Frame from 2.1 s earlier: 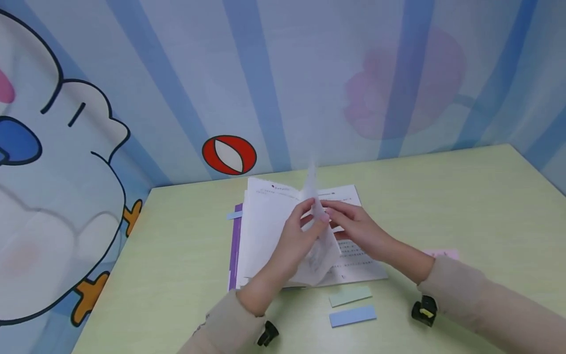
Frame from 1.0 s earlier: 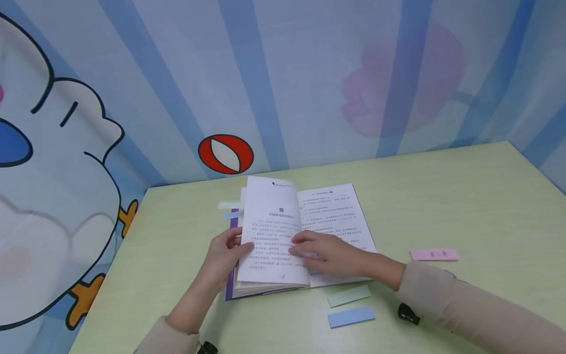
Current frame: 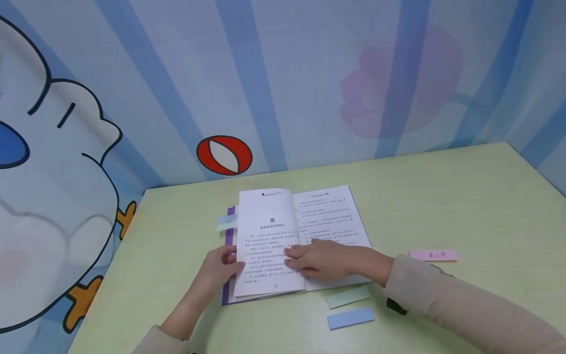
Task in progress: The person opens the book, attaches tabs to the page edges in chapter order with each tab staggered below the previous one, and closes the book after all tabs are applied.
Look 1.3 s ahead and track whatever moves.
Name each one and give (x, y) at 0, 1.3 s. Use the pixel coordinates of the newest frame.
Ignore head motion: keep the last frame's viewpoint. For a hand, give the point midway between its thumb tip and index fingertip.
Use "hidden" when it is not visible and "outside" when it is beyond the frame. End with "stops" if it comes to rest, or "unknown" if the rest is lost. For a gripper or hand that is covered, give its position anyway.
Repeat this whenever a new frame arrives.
left hand: (245, 251) (295, 212)

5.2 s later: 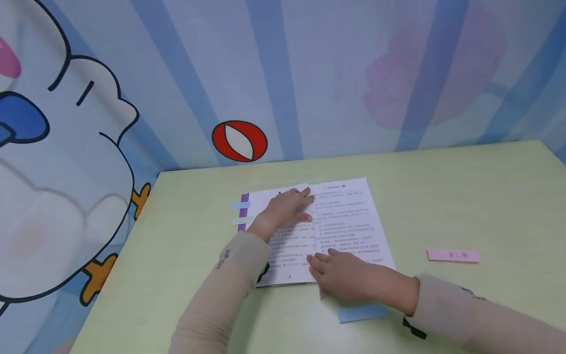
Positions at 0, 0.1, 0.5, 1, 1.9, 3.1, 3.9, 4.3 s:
left hand: (311, 205) (311, 205) (311, 205) (310, 204) (310, 205) (303, 214) (303, 214) unknown
right hand: (311, 271) (312, 272) (311, 273) (311, 287) (309, 240) (308, 225) (307, 213) (306, 215)

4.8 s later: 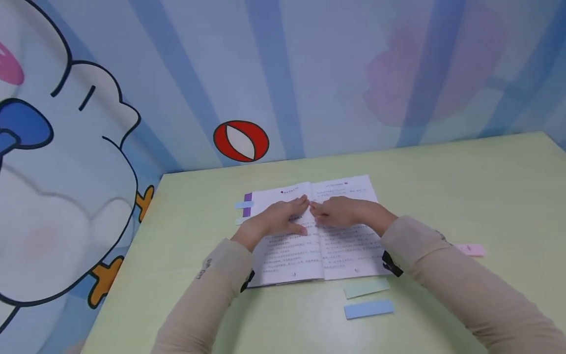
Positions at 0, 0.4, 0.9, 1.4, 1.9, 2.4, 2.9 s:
right hand: (309, 209) (307, 202) (308, 204) (304, 195) stops

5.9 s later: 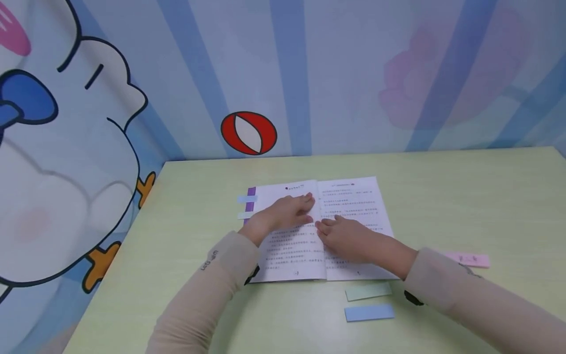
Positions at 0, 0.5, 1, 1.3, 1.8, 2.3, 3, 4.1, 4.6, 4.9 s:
pink sticky tab pad: (463, 260) (463, 260) (463, 260) (463, 260) (463, 260) (463, 260) (463, 260) (464, 258) (460, 253) (447, 234)
pink tab with handwriting: (463, 259) (463, 259) (463, 259) (463, 259) (463, 259) (463, 259) (463, 259) (464, 257) (460, 252) (447, 233)
left hand: (311, 206) (312, 206) (312, 206) (312, 206) (313, 206) (322, 203) (350, 202) (417, 221) (423, 230) (420, 224)
right hand: (317, 232) (318, 256) (314, 277) (312, 275) (312, 273) (315, 270) (347, 246) (444, 251) (443, 250) (431, 233)

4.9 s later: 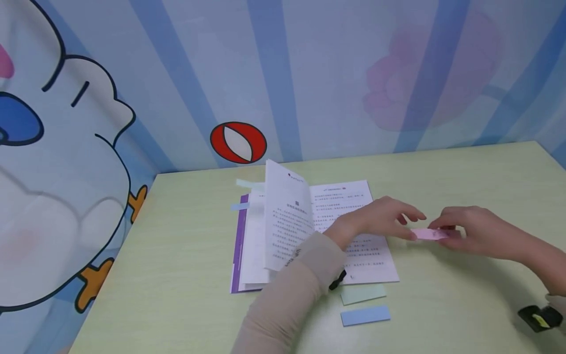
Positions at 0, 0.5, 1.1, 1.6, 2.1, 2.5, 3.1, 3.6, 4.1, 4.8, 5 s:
pink sticky tab pad: (435, 234) (393, 211) (357, 203) (350, 203) (350, 202) (349, 203) (347, 203) (351, 205) (354, 208) (368, 229) (368, 252)
pink tab with handwriting: (435, 233) (393, 210) (357, 202) (350, 203) (351, 202) (349, 202) (348, 202) (350, 202) (349, 195) (357, 195) (363, 200)
left hand: (409, 225) (377, 212) (346, 203) (338, 204) (339, 203) (340, 203) (340, 201) (340, 199) (338, 196) (344, 194) (350, 199)
right hand: (421, 234) (382, 213) (351, 203) (344, 203) (344, 204) (344, 205) (342, 205) (344, 206) (349, 208) (359, 229) (362, 250)

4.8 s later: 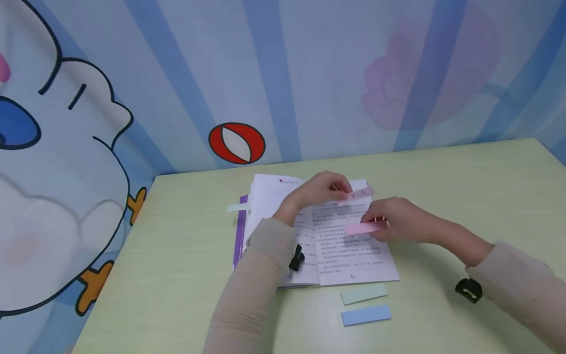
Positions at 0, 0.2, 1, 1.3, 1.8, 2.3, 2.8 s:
pink sticky tab pad: (367, 228) (368, 251) (368, 349) (372, 352) (373, 352) stops
pink tab with handwriting: (356, 195) (361, 199) (384, 224) (395, 231) stops
left hand: (343, 193) (349, 198) (368, 218) (378, 226) (379, 230) (381, 230) (374, 223)
right hand: (358, 228) (361, 250) (359, 340) (355, 345) (356, 347) (357, 343) (360, 311)

